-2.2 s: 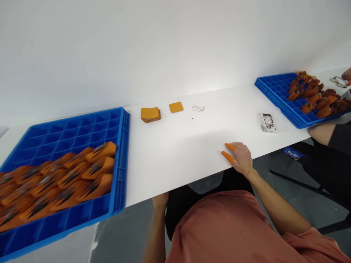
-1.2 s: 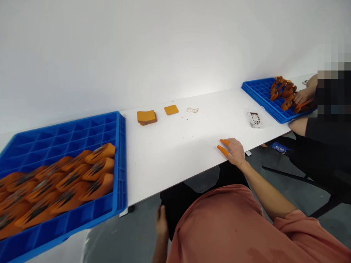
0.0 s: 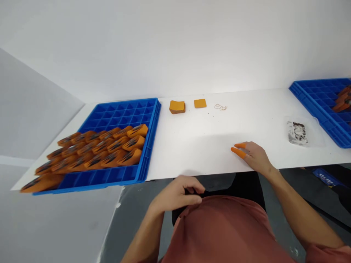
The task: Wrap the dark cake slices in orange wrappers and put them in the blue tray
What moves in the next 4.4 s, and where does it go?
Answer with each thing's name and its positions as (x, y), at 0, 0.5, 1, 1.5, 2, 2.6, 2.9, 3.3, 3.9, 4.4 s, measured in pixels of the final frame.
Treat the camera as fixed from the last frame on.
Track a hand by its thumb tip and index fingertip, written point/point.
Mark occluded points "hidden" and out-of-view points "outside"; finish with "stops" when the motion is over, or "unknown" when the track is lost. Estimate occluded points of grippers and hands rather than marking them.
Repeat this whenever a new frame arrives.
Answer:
orange square wrapper: (200, 104) (200, 103) (205, 101) (210, 114) (209, 115) (216, 120) (214, 116) (215, 118) (213, 118) (212, 116)
left hand: (202, 196)/(203, 192) (196, 110)/(198, 101) (200, 102)/(199, 108) (209, 114)/(206, 117) (208, 113)/(208, 115) (215, 123)/(211, 125) (215, 122)/(211, 124) (212, 120)/(212, 122) (213, 120)/(207, 125) (212, 122)/(206, 124)
right hand: (233, 148)/(233, 147) (223, 113)/(222, 123) (227, 111)/(223, 121) (233, 107)/(225, 114) (234, 106)/(224, 116) (242, 100)/(223, 113) stops

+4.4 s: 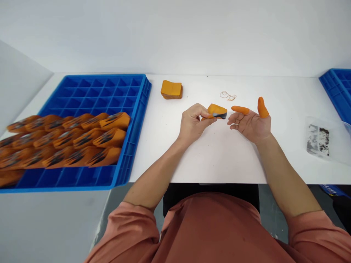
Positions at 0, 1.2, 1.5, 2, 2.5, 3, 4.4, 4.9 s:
orange square wrapper: (217, 112) (217, 113) (216, 115) (216, 118) (217, 119) (217, 118) (220, 121) (221, 117)
left hand: (216, 118)/(208, 121) (214, 119)/(210, 122) (213, 119)/(211, 120) (216, 121)/(215, 122) (215, 120)/(218, 121) (215, 120)/(218, 121) (219, 127)/(222, 122) (225, 132)/(223, 112)
right hand: (263, 94)/(230, 111) (230, 123)/(224, 119) (224, 131)/(221, 122) (226, 130)/(223, 120) (224, 131)/(222, 122) (222, 132)/(221, 122) (218, 142)/(220, 134) (216, 140)/(219, 130)

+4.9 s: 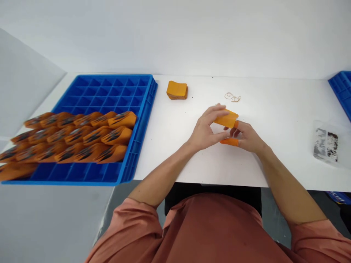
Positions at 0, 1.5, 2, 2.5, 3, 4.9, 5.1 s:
orange square wrapper: (226, 118) (218, 121) (216, 122) (222, 118) (224, 114) (215, 115) (216, 119)
left hand: (229, 134)/(228, 113) (230, 125)/(229, 113) (227, 123)/(230, 109) (233, 122)/(235, 124) (229, 121)/(226, 126) (218, 114)/(213, 112) (220, 115)/(213, 113)
right hand: (220, 142)/(223, 132) (214, 143)/(218, 135) (216, 142)/(217, 135) (219, 136)/(222, 131) (222, 134)/(226, 127) outside unknown

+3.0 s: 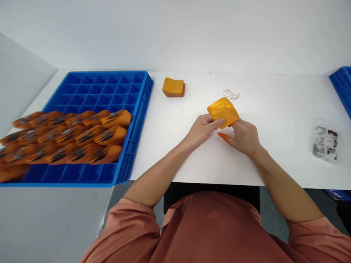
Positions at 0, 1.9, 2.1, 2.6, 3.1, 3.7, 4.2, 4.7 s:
orange square wrapper: (223, 113) (213, 113) (214, 117) (214, 118) (215, 118) stops
left hand: (227, 119)/(224, 125) (216, 112)/(211, 110) (218, 113)/(211, 111) (219, 114)/(212, 112) (220, 115)/(213, 113) (219, 119)/(214, 115) stops
right hand: (221, 132)/(225, 125) outside unknown

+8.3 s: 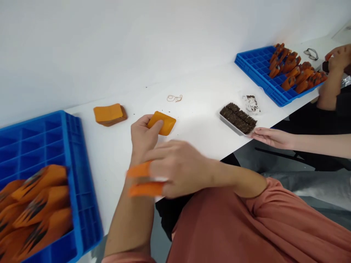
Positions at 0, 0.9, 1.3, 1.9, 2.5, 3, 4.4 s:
orange square wrapper: (162, 123) (169, 127) (169, 128) (171, 127) (170, 128) (173, 129) (170, 130)
left hand: (163, 121)/(161, 120) (168, 127)/(168, 125) (168, 127)/(169, 126) (169, 127)/(170, 126) (171, 127)/(169, 125) (171, 127)/(170, 125) (168, 129)/(169, 123)
right hand: (133, 190)/(136, 186) (239, 107)/(235, 107) (239, 107)/(236, 107) (228, 108)/(237, 108) (226, 108)/(234, 108) (228, 108)/(235, 107) (237, 117)/(240, 110)

